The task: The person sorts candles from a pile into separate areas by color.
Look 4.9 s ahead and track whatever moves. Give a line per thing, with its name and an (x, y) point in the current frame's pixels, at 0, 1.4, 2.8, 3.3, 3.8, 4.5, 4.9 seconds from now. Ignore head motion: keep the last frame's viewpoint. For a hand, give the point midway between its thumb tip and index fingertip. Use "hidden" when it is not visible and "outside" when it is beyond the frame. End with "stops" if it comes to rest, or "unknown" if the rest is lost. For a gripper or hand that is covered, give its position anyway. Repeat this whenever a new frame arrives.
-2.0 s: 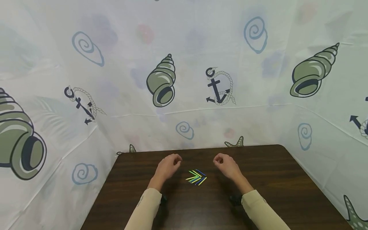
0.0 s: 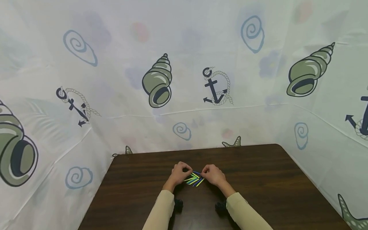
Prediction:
blue candle: (198, 174) (199, 173) (208, 170) (221, 167) (231, 167) (234, 169) (235, 169)
right hand: (197, 173) (198, 175) (207, 173) (219, 170) (229, 170) (233, 171) (232, 173)

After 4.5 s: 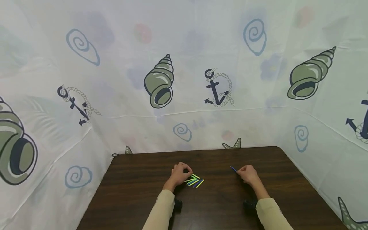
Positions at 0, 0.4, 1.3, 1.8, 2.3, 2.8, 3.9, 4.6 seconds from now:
right hand: (233, 173) (232, 174) (232, 172) (217, 167) (195, 172) (192, 174) (191, 177) (191, 179)

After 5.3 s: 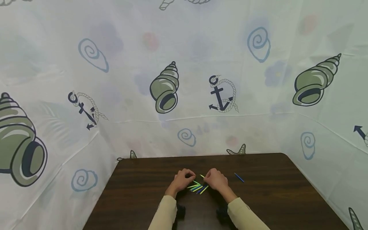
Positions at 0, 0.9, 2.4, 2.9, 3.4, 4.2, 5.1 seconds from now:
yellow candle: (204, 178) (214, 172) stops
green candle: (197, 183) (197, 183) (197, 183) (197, 183) (197, 183) (197, 181) (199, 172)
right hand: (201, 180) (210, 173) (211, 171) (197, 176) (193, 181) (194, 182) (198, 175)

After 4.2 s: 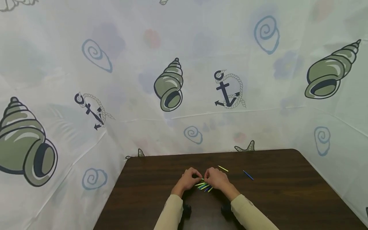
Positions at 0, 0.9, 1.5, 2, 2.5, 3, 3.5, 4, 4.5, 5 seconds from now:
green candle: (204, 180) (206, 170) stops
left hand: (197, 179) (193, 171) (193, 178) (192, 179) (191, 179) (192, 179) (191, 181) stops
right hand: (201, 180) (205, 173) (202, 169) (202, 170) (202, 170) (206, 165) (210, 170) (200, 179) (196, 182) (196, 182)

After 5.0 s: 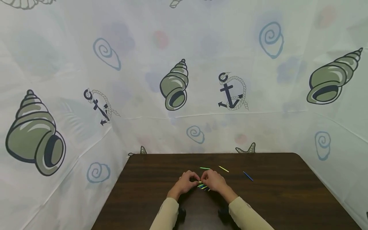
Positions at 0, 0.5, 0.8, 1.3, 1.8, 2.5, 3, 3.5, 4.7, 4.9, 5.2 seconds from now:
yellow candle: (201, 182) (201, 182) (200, 182) (200, 182) (206, 179) (219, 171) (223, 169) stops
right hand: (197, 181) (198, 182) (198, 183) (198, 184) (204, 181) (216, 173) (224, 169) (224, 168) (209, 169) (202, 178) (201, 183)

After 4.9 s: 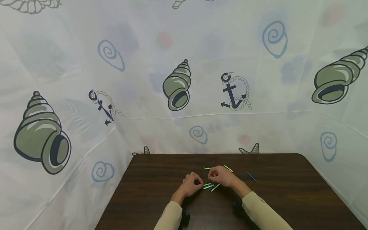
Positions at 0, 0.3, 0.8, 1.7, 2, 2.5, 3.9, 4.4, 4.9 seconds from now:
green candle: (207, 185) (207, 185) (207, 185) (207, 185) (206, 184) (206, 185) (207, 176) (208, 168) (208, 167)
right hand: (205, 178) (203, 183) (203, 183) (203, 183) (204, 183) (204, 185) (208, 176) (208, 169) (208, 168)

